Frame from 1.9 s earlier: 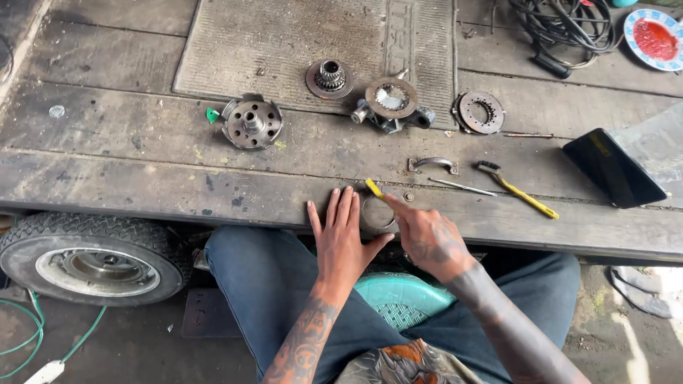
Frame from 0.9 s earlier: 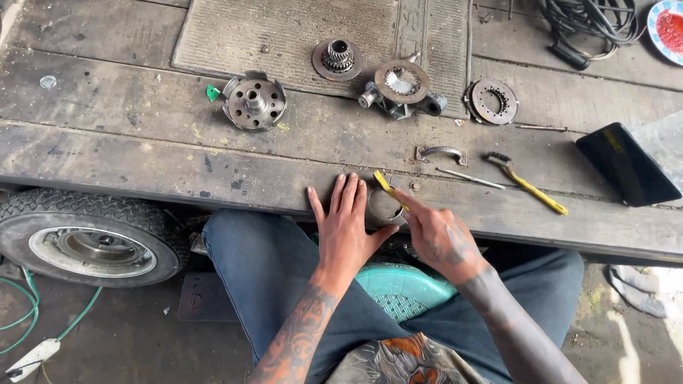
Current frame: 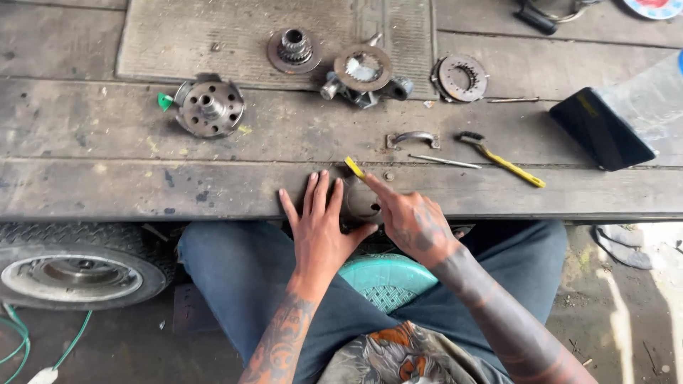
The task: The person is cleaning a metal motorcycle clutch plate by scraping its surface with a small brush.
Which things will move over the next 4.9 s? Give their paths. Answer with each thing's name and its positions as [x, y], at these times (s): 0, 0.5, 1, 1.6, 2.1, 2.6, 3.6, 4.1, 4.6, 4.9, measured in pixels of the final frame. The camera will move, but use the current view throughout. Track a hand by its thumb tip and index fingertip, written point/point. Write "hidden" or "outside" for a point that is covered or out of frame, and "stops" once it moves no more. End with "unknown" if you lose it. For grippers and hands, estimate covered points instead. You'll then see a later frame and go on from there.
yellow-handled wire brush: [375, 187] [462, 160] [479, 207] [447, 190] [451, 182] stops
thin silver metal file: [444, 161] [444, 161] [444, 161] [444, 161] [444, 157] [377, 182] [368, 184] stops
left hand: [373, 229]/[341, 184] [373, 235]/[344, 185] [368, 234]/[345, 179] [366, 230]/[345, 175] [378, 216]/[342, 164] [378, 216]/[340, 173] [365, 216]/[354, 169] [365, 217]/[355, 174] [372, 218]/[353, 172] [361, 219]/[353, 173]
right hand: [385, 202]/[370, 177] [455, 191]/[454, 156] [483, 214]/[482, 210] [457, 190]/[456, 183] [454, 166]/[452, 153] [389, 201]/[383, 182] [377, 220]/[370, 182] [372, 192]/[364, 166] [378, 211]/[368, 183] [373, 210]/[365, 177]

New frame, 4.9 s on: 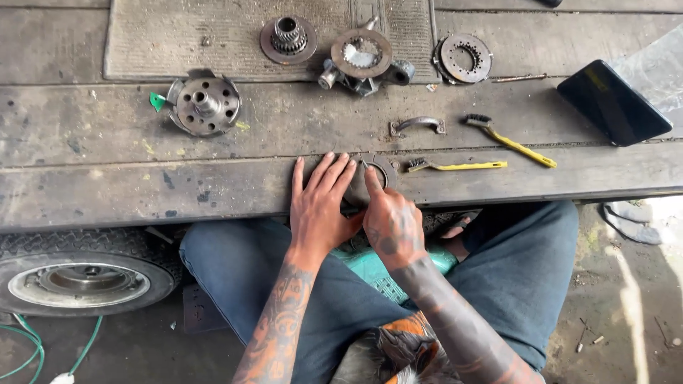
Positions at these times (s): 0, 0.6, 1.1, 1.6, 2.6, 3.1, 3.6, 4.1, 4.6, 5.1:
yellow-handled wire brush: [457, 166] [457, 166] [457, 166] [457, 166] [457, 166] [457, 166] [457, 166] [457, 166] [457, 166] [444, 160]
thin silver metal file: [369, 171] [370, 173] [370, 172] [369, 171] [372, 171] [393, 165] [415, 160] [438, 155] [487, 131] [487, 131]
left hand: [365, 212]/[354, 165] [373, 209]/[355, 165] [366, 213]/[354, 167] [367, 211]/[354, 166] [371, 211]/[354, 164] [370, 213]/[355, 167] [368, 207]/[353, 162] [375, 213]/[351, 167] [362, 211]/[343, 162] [383, 209]/[335, 161]
right hand: [377, 202]/[366, 169] [379, 202]/[371, 175] [373, 198]/[365, 164] [380, 203]/[370, 170] [381, 200]/[370, 166] [380, 201]/[370, 166] [377, 190]/[365, 155] [449, 183]/[442, 160] [475, 157]/[474, 137] [450, 163]/[445, 158]

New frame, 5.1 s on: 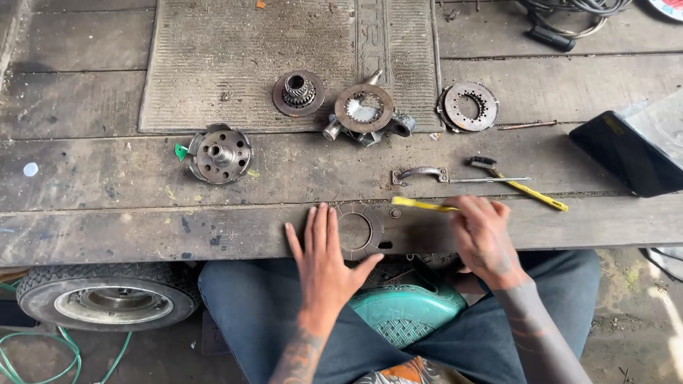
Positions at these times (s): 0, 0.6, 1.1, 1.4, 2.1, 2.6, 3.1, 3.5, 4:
yellow-handled wire brush: [444, 208] [395, 205] [400, 194] [393, 207] [392, 200] [385, 209] [394, 214] [390, 221] [386, 221]
left hand: [380, 256]/[334, 209] [365, 267]/[337, 211] stops
right hand: [449, 212]/[445, 206] [387, 202]/[399, 200] [391, 197]/[404, 197] [384, 204]/[399, 204] [374, 208]/[390, 207] [372, 212]/[386, 207] [387, 219]/[388, 212] [391, 228]/[370, 208] [394, 221]/[366, 208]

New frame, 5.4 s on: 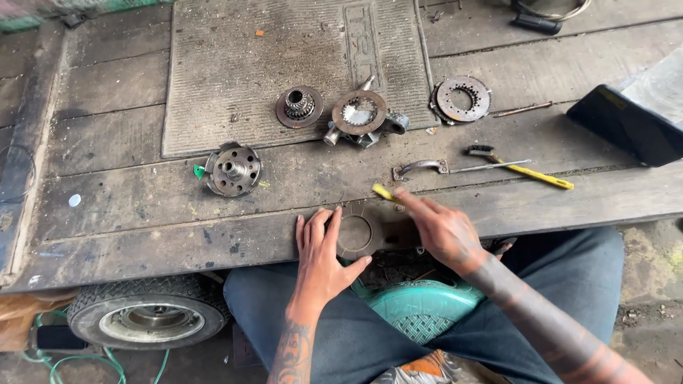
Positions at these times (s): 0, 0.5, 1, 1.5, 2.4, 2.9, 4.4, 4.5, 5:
yellow-handled wire brush: [415, 209] [411, 215] [389, 193] [390, 178] [403, 176] [395, 186] [392, 210] [387, 207] [380, 209]
left hand: [367, 265]/[338, 212] [371, 256]/[329, 219] [367, 255]/[327, 222] [367, 256]/[329, 222] [362, 258]/[331, 217] [363, 256]/[337, 213] stops
right hand: [414, 222]/[393, 202] [399, 219]/[390, 210] [377, 192]/[372, 199] [373, 202]/[371, 200] [379, 191]/[384, 189] [373, 200]/[376, 200] [368, 230]/[370, 229] [369, 228]/[371, 228] [362, 230]/[363, 225]

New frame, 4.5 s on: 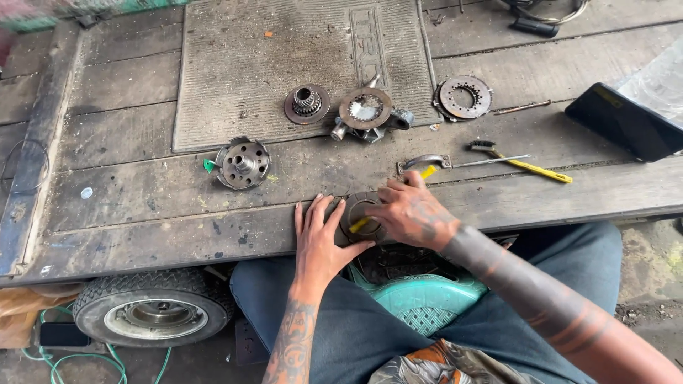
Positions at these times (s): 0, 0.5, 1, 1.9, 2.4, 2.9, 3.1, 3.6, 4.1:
ring-shaped grooved clutch plate: [364, 218] [363, 219] [365, 219] [364, 217] [364, 215] [368, 212] [377, 223] [385, 235] [389, 235]
yellow-handled wire brush: [393, 198] [386, 200] [407, 209] [424, 208] [427, 208] [456, 198] [484, 226] [458, 244] [469, 230]
left hand: [372, 245]/[344, 204] [371, 248]/[343, 205] [370, 247]/[343, 205] [364, 246]/[343, 207] [367, 243]/[342, 206] [371, 245]/[346, 209] [390, 252]/[356, 218] [403, 265]/[382, 216] [405, 263]/[377, 211]
right hand: [375, 219]/[376, 219] [368, 220]/[369, 216] [381, 227]/[382, 223] [405, 228]/[402, 226] [400, 230]/[402, 226] [428, 218]/[433, 218] [463, 224]/[457, 214] [454, 245]/[445, 231] [446, 236]/[444, 233]

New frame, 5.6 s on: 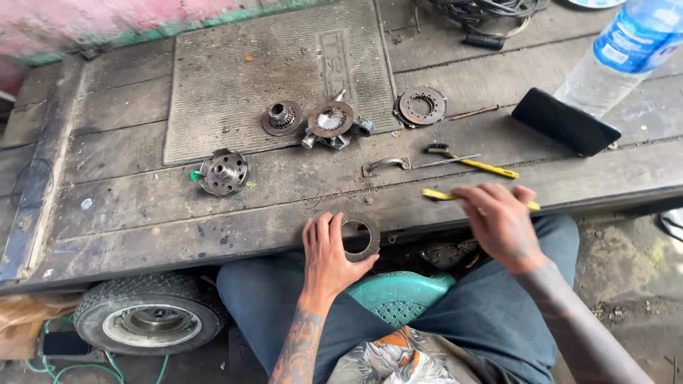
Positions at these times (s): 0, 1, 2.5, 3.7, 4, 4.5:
ring-shaped grooved clutch plate: [354, 237] [373, 370] [336, 214] [339, 214] stops
yellow-handled wire brush: [479, 199] [509, 239] [463, 187] stops
thin silver metal file: [447, 161] [447, 161] [385, 194] [367, 204] [370, 207] [375, 212]
left hand: [372, 259]/[342, 218] outside/[350, 324] [360, 232]/[321, 190] [362, 234]/[329, 192] [361, 236]/[329, 190] [364, 235]/[327, 196]
right hand: [457, 210]/[448, 203] [501, 241]/[493, 228] [386, 194]/[380, 188] [367, 204]/[360, 199] [369, 214]/[363, 209] [374, 219]/[368, 209]

